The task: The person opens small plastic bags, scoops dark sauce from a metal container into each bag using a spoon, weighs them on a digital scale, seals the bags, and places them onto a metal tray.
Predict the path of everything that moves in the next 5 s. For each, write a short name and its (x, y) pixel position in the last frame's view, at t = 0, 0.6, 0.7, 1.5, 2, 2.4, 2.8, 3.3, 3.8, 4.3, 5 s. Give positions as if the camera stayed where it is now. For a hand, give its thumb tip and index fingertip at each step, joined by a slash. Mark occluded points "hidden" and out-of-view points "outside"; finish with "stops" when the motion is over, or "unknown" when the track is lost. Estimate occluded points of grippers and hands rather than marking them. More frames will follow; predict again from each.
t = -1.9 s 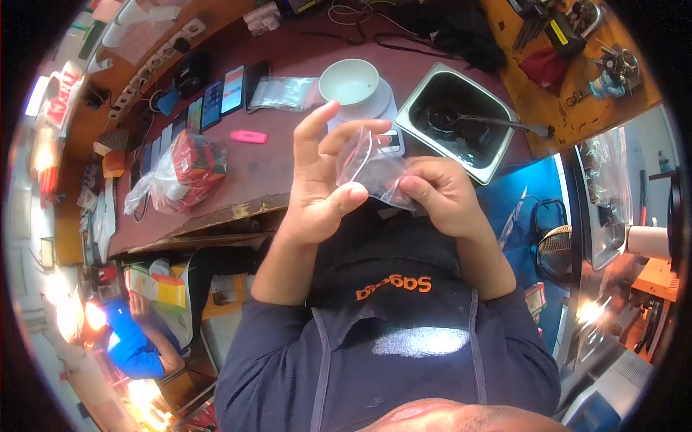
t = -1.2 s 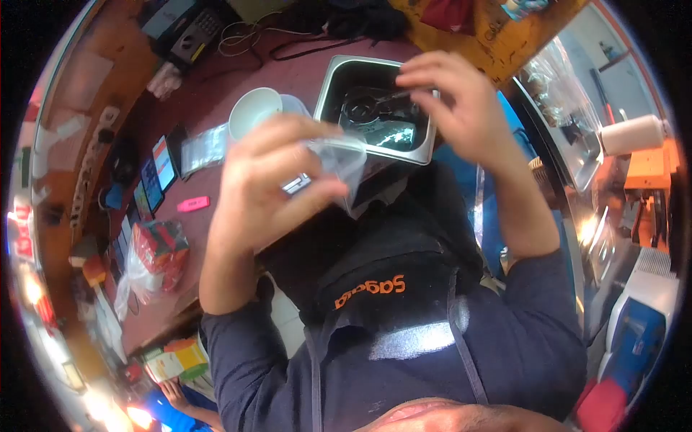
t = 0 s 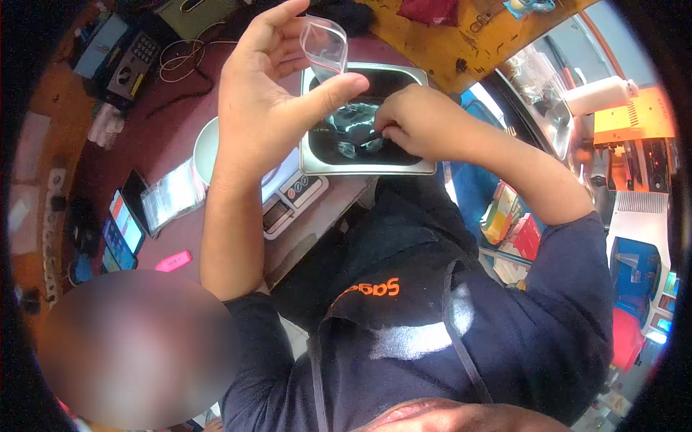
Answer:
small clear zip bag: (325, 56) (277, 49) (281, 52) (338, 93) (352, 102) (351, 112) (354, 107) (353, 104) (230, 120) (233, 154) hidden
long metal spoon: (374, 136) (385, 118) (395, 115) (422, 74) (399, 67) (401, 85) (402, 73) (411, 56) (392, 114) (395, 92) (395, 92)
left hand: (361, 43)/(318, 4) (310, 65)/(259, 6) (316, 70)/(265, 11) (357, 115)/(329, 51) (368, 119)/(338, 55) (371, 119)/(343, 48) (372, 118)/(344, 51) (370, 120)/(339, 52) (249, 116)/(207, 75) (232, 117)/(192, 90) (241, 128)/(232, 132)
right hand: (393, 129)/(387, 125) (416, 120)/(411, 116) (427, 119)/(422, 115) (456, 90)/(453, 82) (444, 87)/(449, 74) (446, 93)/(452, 88) (444, 94)/(450, 85) (447, 89)/(452, 79) (426, 103)/(418, 87) (487, 131)/(484, 120) (464, 172)/(460, 163)

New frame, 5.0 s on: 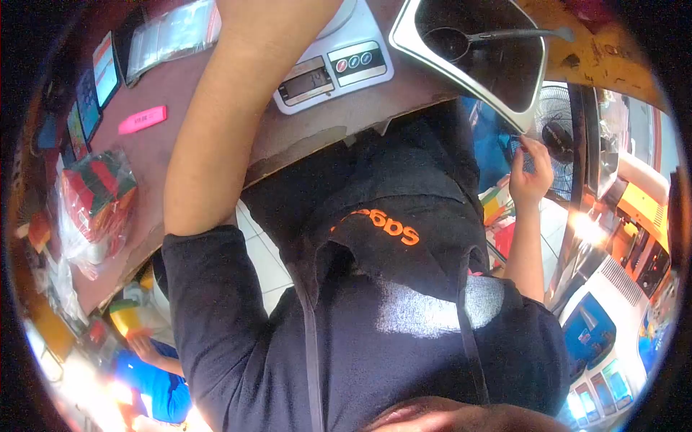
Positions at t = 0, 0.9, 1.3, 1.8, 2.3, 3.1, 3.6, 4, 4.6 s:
small clear zip bag: hidden (509, 115) (571, 156) (582, 179) (567, 190) (599, 133) (595, 132) (600, 133) (605, 130)
left hand: outside (636, 167)/(600, 134) (628, 247)/(644, 206) (637, 245)/(642, 248) (595, 219)/(603, 200) (587, 167)/(579, 138) (592, 169)/(590, 151) (605, 177)/(609, 171) (598, 145)/(595, 139)
right hand: (519, 149)/(521, 138) (644, 193)/(631, 166) (659, 258)/(670, 244) (644, 249)/(648, 248) (615, 217)/(612, 211) (613, 135)/(614, 135) (611, 137)/(612, 137) (615, 138)/(616, 135) (620, 135)/(623, 131)

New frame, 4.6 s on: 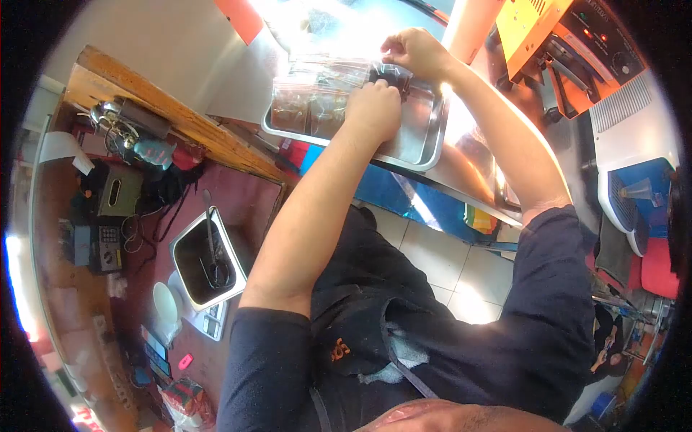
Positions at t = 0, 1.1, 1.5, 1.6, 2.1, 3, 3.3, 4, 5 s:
small clear zip bag: (389, 73) (391, 81) (370, 104) (370, 104) hidden hidden hidden hidden hidden
left hand: (390, 106)/(388, 103) (186, 429)/(193, 412) (142, 420)/(152, 407) (141, 422)/(150, 410) (144, 420)/(146, 402) (240, 409)/(222, 332) (266, 421)/(253, 345) (281, 380)/(273, 352) (234, 392)/(231, 373)
right hand: (385, 58)/(385, 48) (389, 63)/(388, 52) (374, 75)/(373, 55) (342, 134)/(337, 116) (282, 326)/(274, 316) (251, 352)/(242, 343) (274, 358)/(274, 348) (269, 245)/(273, 271) (261, 333)/(256, 317)

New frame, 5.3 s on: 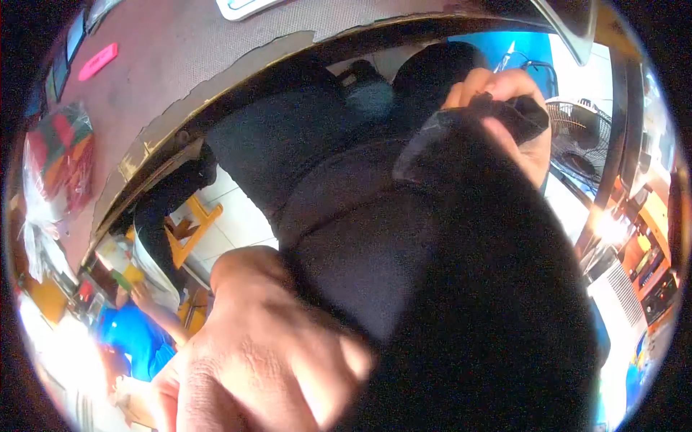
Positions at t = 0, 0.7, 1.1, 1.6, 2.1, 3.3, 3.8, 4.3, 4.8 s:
left hand: (207, 165)/(228, 113) (245, 161)/(253, 125) (282, 162)/(280, 134) (296, 165)/(286, 145) (205, 211)/(188, 198) unknown
right hand: (473, 129)/(480, 87) (455, 116)/(462, 80) (449, 115)/(452, 82) (456, 137)/(468, 100) (458, 76)/(469, 60) (421, 48)/(424, 39) (438, 62)/(438, 37) (508, 128)/(498, 44) (478, 160)/(468, 112)

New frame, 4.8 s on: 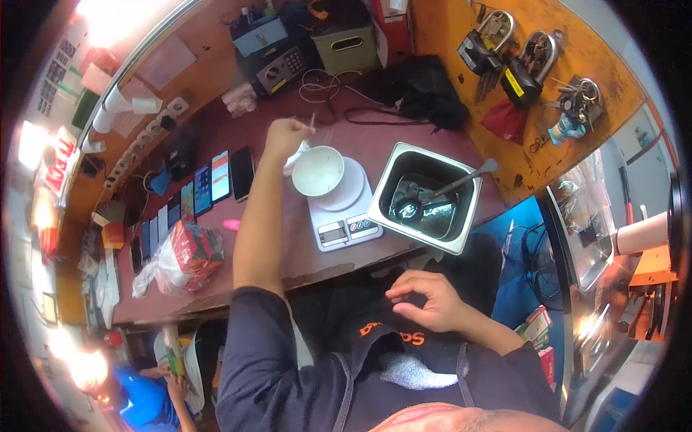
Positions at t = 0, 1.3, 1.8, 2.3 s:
small clear zip bag: (315, 131) (403, 220) (409, 254) (440, 221)
left hand: (311, 131)/(308, 133) (395, 240)/(382, 240) (388, 252)/(405, 257) (439, 253)/(429, 152)
right hand: (397, 308)/(391, 295) (412, 242)/(422, 244) (433, 257)/(437, 253) (452, 234)/(453, 204)

